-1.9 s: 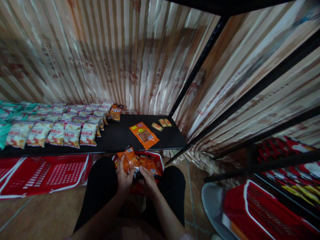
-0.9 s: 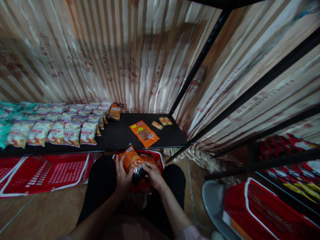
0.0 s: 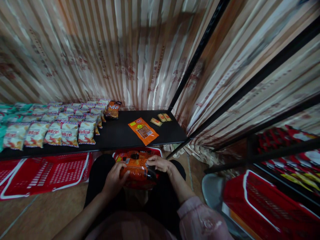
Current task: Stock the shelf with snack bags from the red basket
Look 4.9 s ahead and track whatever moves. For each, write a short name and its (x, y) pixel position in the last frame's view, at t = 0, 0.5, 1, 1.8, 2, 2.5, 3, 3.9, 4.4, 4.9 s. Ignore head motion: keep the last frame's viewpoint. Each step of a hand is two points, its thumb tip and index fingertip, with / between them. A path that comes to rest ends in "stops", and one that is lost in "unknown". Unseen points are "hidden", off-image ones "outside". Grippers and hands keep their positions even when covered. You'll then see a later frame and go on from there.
orange snack bag with black top: (138, 169) (140, 178) (139, 172) (132, 156) (133, 154) (134, 154) (134, 154) (127, 155) (126, 156) (120, 159)
left hand: (127, 171)/(127, 169) (129, 189)/(134, 168) (130, 183)/(131, 168) (130, 166)/(123, 158) (130, 165)/(122, 157) (131, 163)/(125, 152) (130, 163)/(128, 152) (129, 163)/(126, 155) (127, 167)/(126, 157) (124, 169)/(123, 163)
right hand: (146, 163)/(148, 167) (144, 170)/(143, 171) (140, 157)/(138, 154) (144, 152)/(134, 157) (137, 159)/(132, 159) (136, 158)/(131, 158) (133, 158)/(133, 158) (131, 164)/(132, 157) (130, 167)/(131, 161) (126, 171)/(126, 164)

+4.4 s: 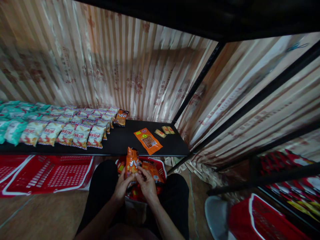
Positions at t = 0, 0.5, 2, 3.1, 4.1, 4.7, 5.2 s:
orange snack bag with black top: (132, 163) (126, 166) (127, 145) (123, 128) (121, 117) stops
left hand: (134, 173)/(131, 164) (131, 174)/(129, 169) (126, 155)/(125, 151) (121, 136)/(118, 136) (119, 128)/(117, 123) (119, 129)/(120, 123) (119, 129)/(120, 123)
right hand: (136, 174)/(136, 168) (132, 177)/(132, 170) (129, 158)/(130, 156) (123, 136)/(125, 136) (122, 127)/(123, 127) stops

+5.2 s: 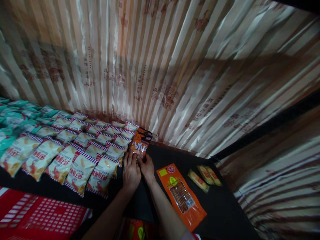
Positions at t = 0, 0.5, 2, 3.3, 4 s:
orange snack bag with black top: (140, 147) (139, 147) (140, 147) (139, 154) (139, 154)
left hand: (135, 165)/(137, 154) (136, 165)/(137, 153) (137, 166)/(139, 155) outside outside
right hand: (139, 157)/(141, 156) (150, 145)/(145, 143) (149, 150)/(148, 148) outside/(157, 230) outside

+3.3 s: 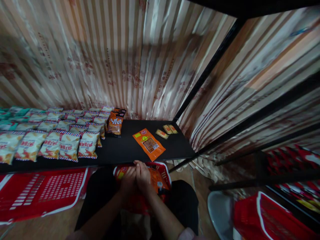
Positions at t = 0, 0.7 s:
left hand: (138, 176)/(141, 169) (141, 195)/(145, 187)
right hand: (138, 165)/(134, 162) (149, 182)/(151, 176)

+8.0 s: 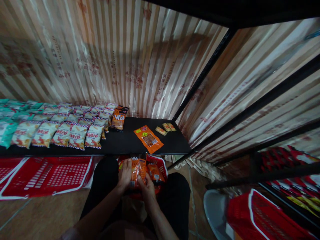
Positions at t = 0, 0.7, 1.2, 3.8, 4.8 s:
orange snack bag with black top: (138, 171) (141, 166) (141, 167) (130, 163) (125, 164)
right hand: (139, 176)/(139, 170) (141, 174)/(143, 168) (140, 176)/(145, 169) (135, 172)/(134, 168) (127, 173)/(128, 167)

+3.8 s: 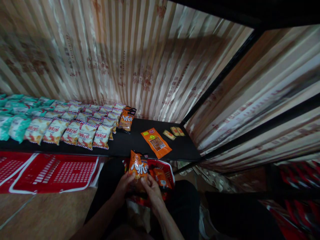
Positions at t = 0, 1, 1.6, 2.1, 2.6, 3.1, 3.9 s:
orange snack bag with black top: (138, 167) (134, 169) (132, 163) (135, 150) (131, 141) (130, 130) (127, 125)
right hand: (144, 178)/(142, 173) (135, 178)/(136, 172) (133, 171)/(134, 168) (135, 157)/(136, 156) (131, 146)/(133, 145) (129, 136)/(130, 134) (127, 130)/(128, 129)

